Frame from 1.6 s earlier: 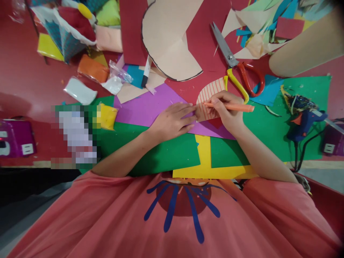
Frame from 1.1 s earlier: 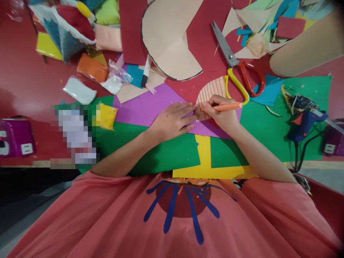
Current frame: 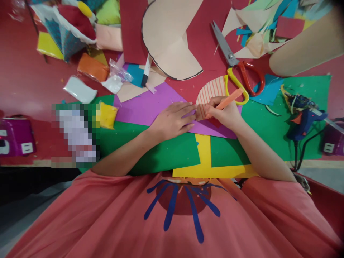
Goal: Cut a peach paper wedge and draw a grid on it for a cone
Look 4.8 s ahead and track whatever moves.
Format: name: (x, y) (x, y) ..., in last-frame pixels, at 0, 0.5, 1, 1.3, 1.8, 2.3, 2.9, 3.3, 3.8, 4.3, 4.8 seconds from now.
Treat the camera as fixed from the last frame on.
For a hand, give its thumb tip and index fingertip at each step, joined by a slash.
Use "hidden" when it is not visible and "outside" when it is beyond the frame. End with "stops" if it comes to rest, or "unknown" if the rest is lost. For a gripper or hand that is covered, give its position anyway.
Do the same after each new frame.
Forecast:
orange marker pen: (225, 104) (221, 104) (219, 104) (219, 105) (221, 106) (221, 106) (221, 106) (226, 105) (220, 109) stops
right hand: (203, 108)/(212, 115) (202, 101)/(203, 104) (202, 102)/(202, 107) (201, 103)/(203, 108) (202, 104)/(207, 111) (201, 105)/(209, 113) (203, 110)/(207, 117) (208, 106)/(211, 115) (200, 107)/(205, 115) stops

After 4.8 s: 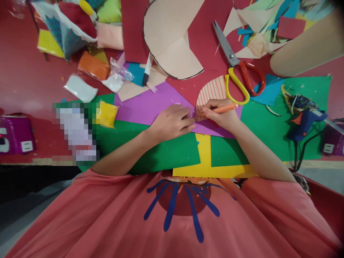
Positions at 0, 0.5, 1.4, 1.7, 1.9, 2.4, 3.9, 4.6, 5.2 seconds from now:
orange marker pen: (220, 110) (220, 110) (232, 108) (217, 111) (215, 115) (229, 105) (230, 102) stops
peach paper wedge with orange lines: (211, 99) (211, 98) (210, 99) (207, 98) (198, 106) (196, 106) (193, 115) stops
left hand: (196, 126)/(197, 119) (196, 126)/(193, 120) (196, 127)/(194, 121) (197, 132)/(198, 124) (197, 131)/(198, 125) (195, 121)/(198, 109) (195, 128)/(202, 116) stops
right hand: (201, 108)/(208, 116) (203, 113)/(210, 119) (215, 98)/(210, 97) (205, 105)/(200, 95) (201, 114)/(194, 105) (218, 103)/(212, 88) (211, 94)/(211, 102) (213, 96)/(211, 104) (213, 98)/(212, 106)

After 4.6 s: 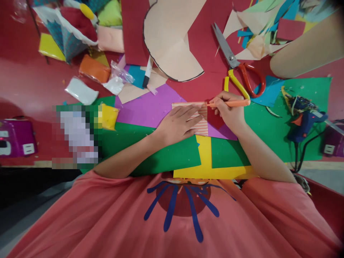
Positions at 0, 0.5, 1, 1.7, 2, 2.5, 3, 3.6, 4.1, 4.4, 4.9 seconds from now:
peach paper wedge with orange lines: (193, 117) (194, 117) (194, 116) (192, 114) (192, 113) (191, 111) (190, 109) (190, 109) (188, 106) stops
left hand: (196, 130)/(202, 118) (196, 129)/(202, 118) (195, 129)/(203, 117) (195, 126)/(201, 113) (195, 126)/(201, 114) (194, 123)/(201, 109) (191, 120)/(200, 110) (192, 120)/(200, 109) (192, 117)/(199, 110) (193, 121)/(202, 119) (195, 125)/(200, 118)
right hand: (213, 98)/(211, 105) (213, 100)/(212, 108) (213, 100)/(214, 110) (207, 98)/(215, 109) (206, 100)/(215, 110) (209, 96)/(214, 106) (205, 100)/(216, 109) (205, 104)/(215, 112) (206, 99)/(213, 107) (206, 102)/(216, 111) (209, 99)/(217, 110)

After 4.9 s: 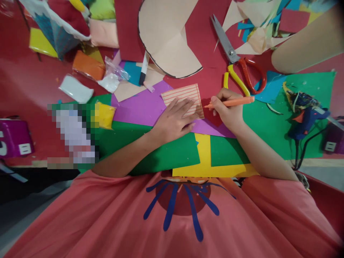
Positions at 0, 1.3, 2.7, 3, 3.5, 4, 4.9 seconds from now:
peach paper wedge with orange lines: (185, 102) (185, 101) (192, 117) (192, 117) (193, 117) (192, 117) (190, 112)
left hand: (194, 123)/(199, 116) (194, 123)/(198, 115) (195, 127)/(204, 118) (197, 130)/(204, 117) (196, 130)/(204, 117) (196, 129)/(203, 117) (194, 122)/(199, 105)
right hand: (208, 96)/(217, 108) (205, 104)/(214, 111) (210, 90)/(217, 104) (207, 92)/(218, 105) (208, 95)/(217, 106) (207, 96)/(216, 107) (205, 96)/(214, 107)

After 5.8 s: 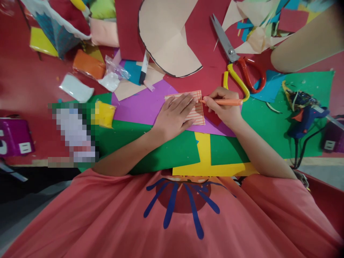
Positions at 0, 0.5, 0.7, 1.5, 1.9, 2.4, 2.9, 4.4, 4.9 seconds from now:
orange marker pen: (222, 102) (226, 100) (228, 99) (227, 100) (226, 99) (224, 101) (227, 102) (228, 101) (225, 102)
left hand: (194, 120)/(196, 100) (194, 120)/(196, 101) (194, 119)/(196, 100) (193, 118)/(196, 100) (193, 118)/(196, 100) (191, 118)/(195, 107) (192, 115)/(197, 108) (191, 112)/(197, 108) (191, 112)/(197, 107)
right hand: (202, 97)/(210, 105) (204, 94)/(213, 105) (210, 91)/(210, 100) (207, 96)/(209, 99) (211, 92)/(209, 96) (208, 95)/(208, 98) (206, 97)/(210, 101) (211, 96)/(213, 104) (207, 100)/(210, 105)

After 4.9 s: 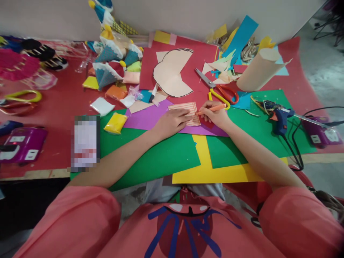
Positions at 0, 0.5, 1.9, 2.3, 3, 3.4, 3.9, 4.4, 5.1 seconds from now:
peach paper wedge with orange lines: (187, 114) (185, 110) (184, 110) (185, 110) (184, 109) (184, 109) (184, 109) (189, 115) (192, 122)
right hand: (199, 109)/(202, 113) (201, 104)/(204, 108) (201, 107)/(203, 112) (199, 108)/(202, 114) (201, 112)/(204, 116) (201, 111)/(204, 116) (204, 111)/(205, 115) (205, 103)/(207, 108) (199, 105)/(203, 110)

